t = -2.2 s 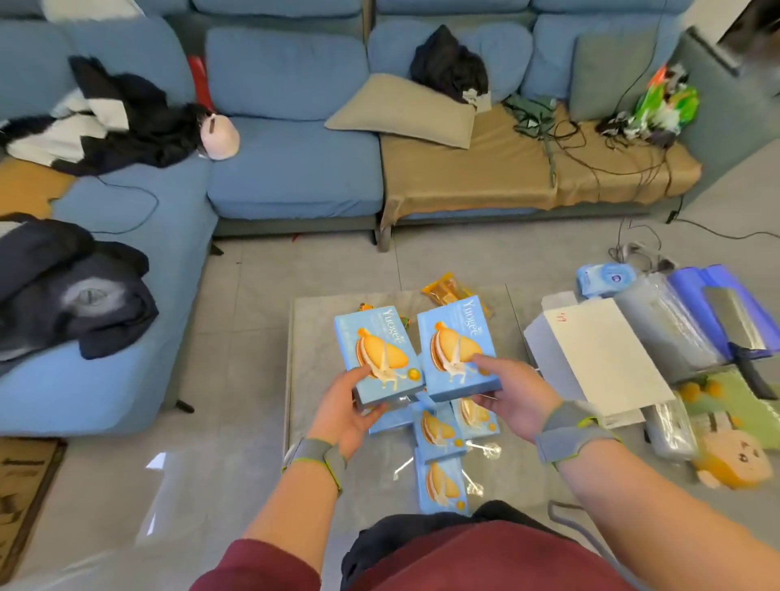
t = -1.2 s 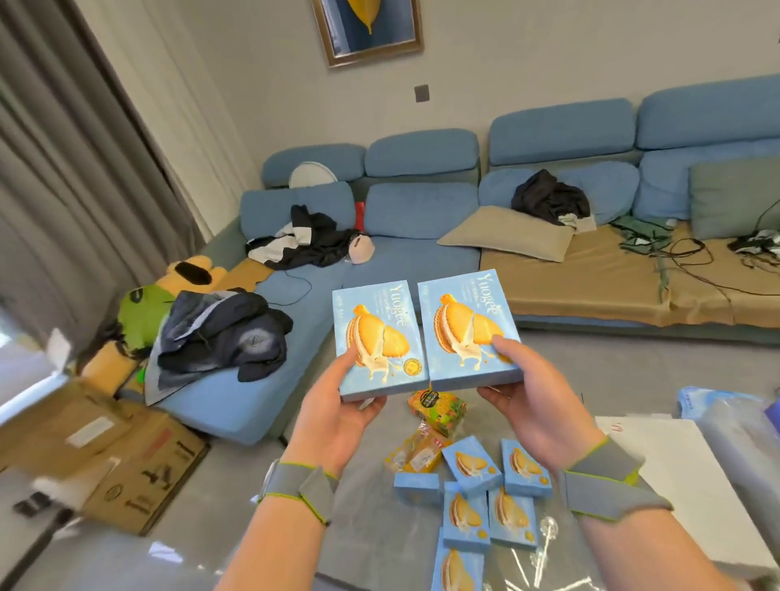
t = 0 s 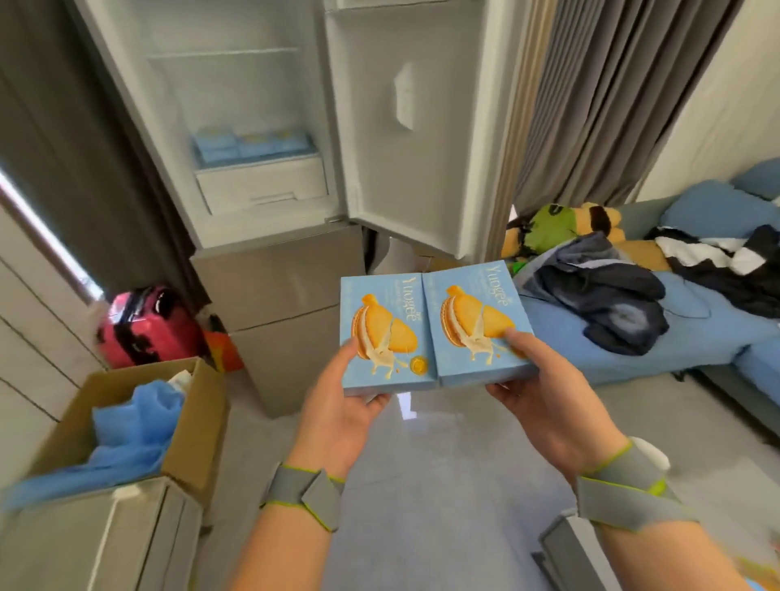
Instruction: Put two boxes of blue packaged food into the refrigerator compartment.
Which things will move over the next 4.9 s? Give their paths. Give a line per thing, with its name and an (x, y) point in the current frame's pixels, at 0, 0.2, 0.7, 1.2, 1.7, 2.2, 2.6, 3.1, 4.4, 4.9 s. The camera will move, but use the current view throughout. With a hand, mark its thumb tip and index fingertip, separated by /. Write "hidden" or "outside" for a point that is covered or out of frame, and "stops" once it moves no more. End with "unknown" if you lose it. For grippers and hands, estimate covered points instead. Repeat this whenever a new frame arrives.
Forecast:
light blue Yuogee snack box: (388, 333) (324, 331) (269, 273) (271, 230) (237, 204) (244, 179) (250, 148) (256, 136) stops
light blue Yuogee snack box: (478, 322) (396, 308) (335, 238) (329, 198) (277, 166) (277, 141) (278, 117) stops
left hand: (365, 344)/(370, 339) (296, 341)/(307, 334) (255, 267)/(257, 267) (261, 217)/(261, 223) (220, 193)/(225, 197) (229, 166)/(234, 170) (239, 134)/(244, 137) (247, 131)/(250, 131) (217, 126)/(208, 122) (215, 129)/(204, 124)
right hand: (504, 335)/(488, 330) (420, 316)/(411, 316) (354, 241)/(343, 245) (346, 199)/(337, 208) (292, 168)/(286, 170) (291, 144)/(286, 147) (291, 121)/(288, 126) (294, 119)/(292, 125) (289, 114)/(292, 115) (288, 114)/(297, 115)

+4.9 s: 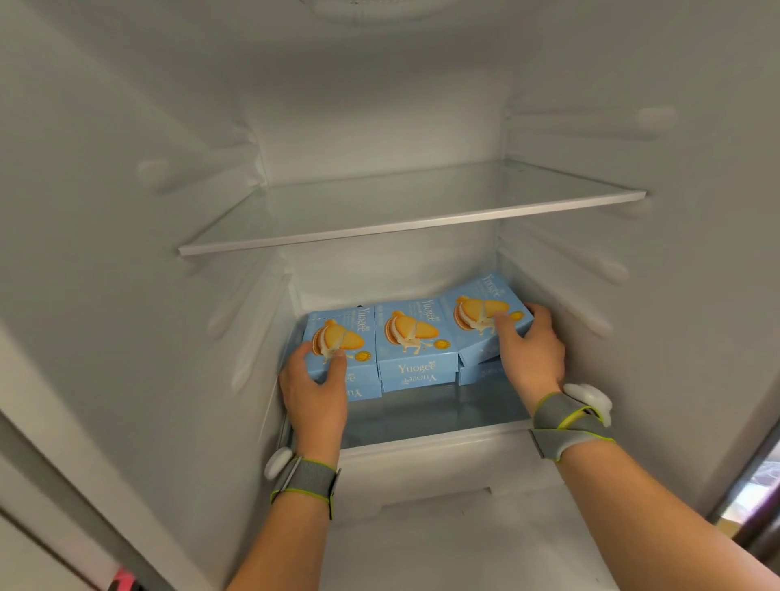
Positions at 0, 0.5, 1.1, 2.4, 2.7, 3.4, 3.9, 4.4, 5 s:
light blue Yuogee snack box: (486, 317) (484, 324) (491, 327) (490, 341) (490, 341) (490, 341) hidden hidden hidden
left hand: (338, 350)/(318, 338) (334, 350)/(318, 341) (336, 367)/(298, 357) outside/(363, 545) outside unknown
right hand: (502, 313)/(517, 308) (508, 323)/(520, 330) (510, 355)/(523, 340) (506, 565)/(513, 510) outside unknown

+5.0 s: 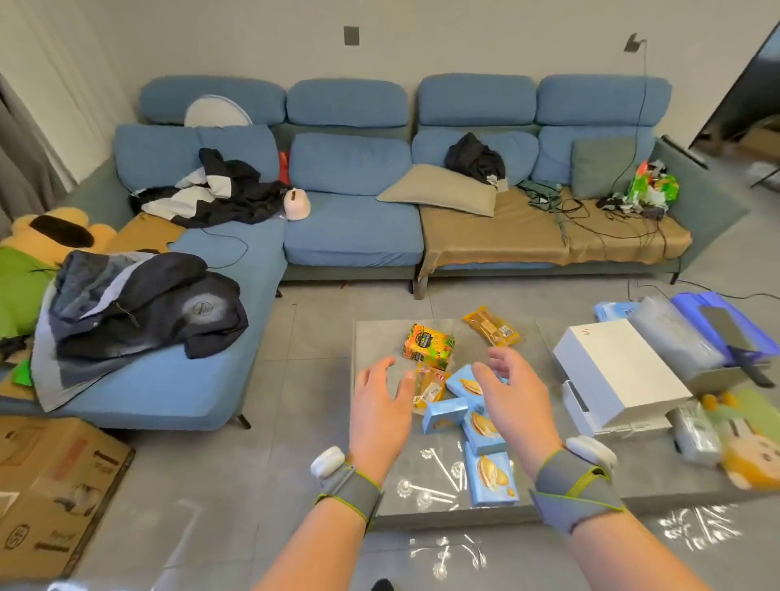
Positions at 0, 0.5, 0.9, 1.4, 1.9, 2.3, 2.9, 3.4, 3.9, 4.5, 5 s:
light blue Yuogee snack box: (445, 414) (445, 414) (445, 414) (445, 414) (451, 425) (450, 435) (445, 431) (441, 423) (449, 334) (495, 259) (575, 285)
light blue Yuogee snack box: (484, 428) (484, 428) (484, 428) (484, 428) (486, 424) (480, 425) (478, 419) (490, 409) (507, 321) (560, 242) (640, 263)
left hand: (407, 372)/(391, 356) (466, 359)/(453, 351) (471, 382)/(462, 387) (434, 397)/(434, 422) (441, 421)/(440, 429) (442, 436)/(440, 440) (437, 429)/(433, 436) (434, 422)/(430, 426) (443, 346)/(441, 346) (489, 279)/(489, 273) (582, 316)/(567, 303)
right hand: (477, 365)/(483, 352) (547, 348)/(549, 344) (558, 364)/(558, 364) (536, 415)/(536, 419) (502, 429)/(509, 431) (495, 429)/(499, 438) (490, 427)/(494, 434) (498, 408)/(501, 414) (521, 328)/(519, 333) (584, 258)/(571, 262) (693, 289)/(659, 287)

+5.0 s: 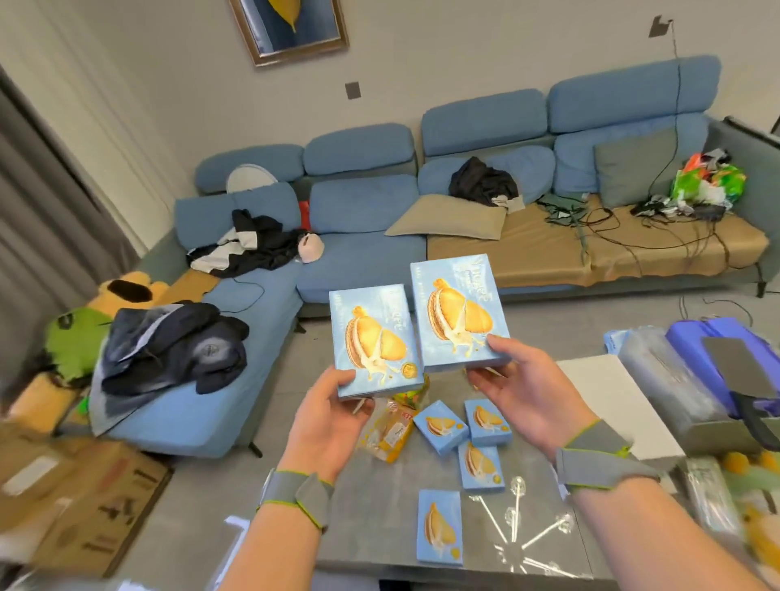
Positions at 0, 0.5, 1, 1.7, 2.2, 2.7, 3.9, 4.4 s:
light blue Yuogee snack box: (375, 340) (191, 440) outside hidden hidden hidden hidden hidden
light blue Yuogee snack box: (459, 311) (310, 366) outside outside outside outside hidden hidden
left hand: (359, 375)/(363, 360) (163, 506)/(182, 468) outside unknown
right hand: (485, 342)/(473, 337) (338, 406)/(338, 393) outside outside outside outside unknown

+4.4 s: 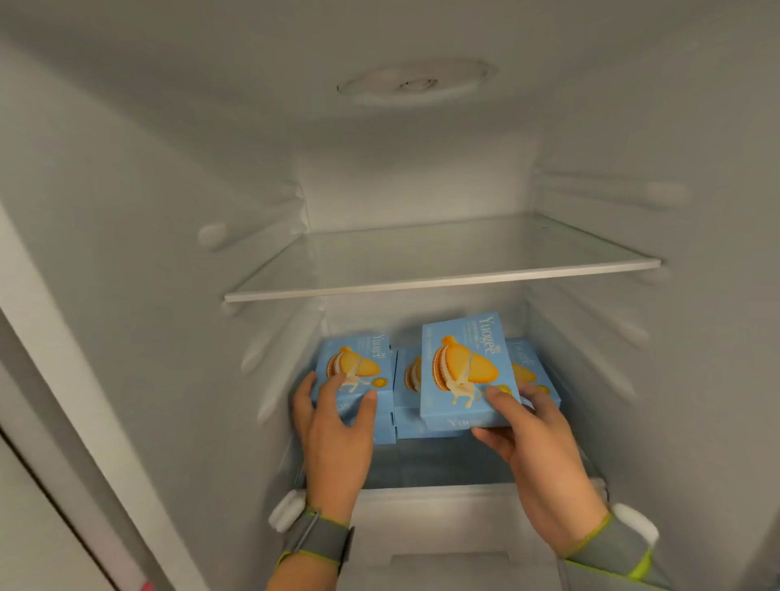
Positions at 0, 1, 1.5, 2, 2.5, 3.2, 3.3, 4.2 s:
light blue Yuogee snack box: (468, 369) (431, 365) (431, 364) (431, 364) (431, 364) (431, 364) (431, 364) hidden
left hand: (371, 395)/(348, 374) (342, 382)/(339, 364) (342, 390)/(330, 371) (383, 446)/(354, 416) (399, 515)/(371, 472) outside outside unknown
right hand: (491, 390)/(499, 378) (448, 380)/(450, 362) (462, 400)/(461, 373) (490, 452)/(494, 412) (503, 525)/(509, 472) outside outside unknown

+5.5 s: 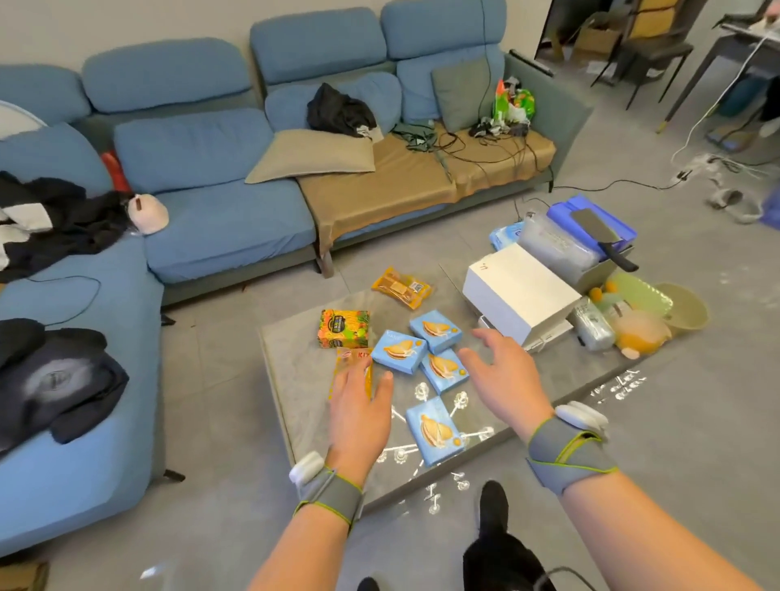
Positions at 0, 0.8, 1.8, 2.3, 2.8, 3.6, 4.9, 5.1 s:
light blue Yuogee snack box: (435, 430) (435, 430) (434, 430) (438, 429) (431, 432) (395, 355) hidden hidden
light blue Yuogee snack box: (444, 368) (444, 368) (445, 371) (454, 384) (451, 384) (442, 303) hidden hidden
left hand: (385, 375)/(370, 356) (433, 396)/(416, 404) (428, 424)/(419, 431) (431, 416)/(425, 433) (423, 427)/(417, 435) (392, 363)/(389, 362) unknown
right hand: (464, 350)/(470, 332) (497, 337)/(501, 336) (443, 379)/(462, 368) (457, 399)/(474, 388) (461, 398)/(470, 397) (464, 313)/(459, 312) unknown

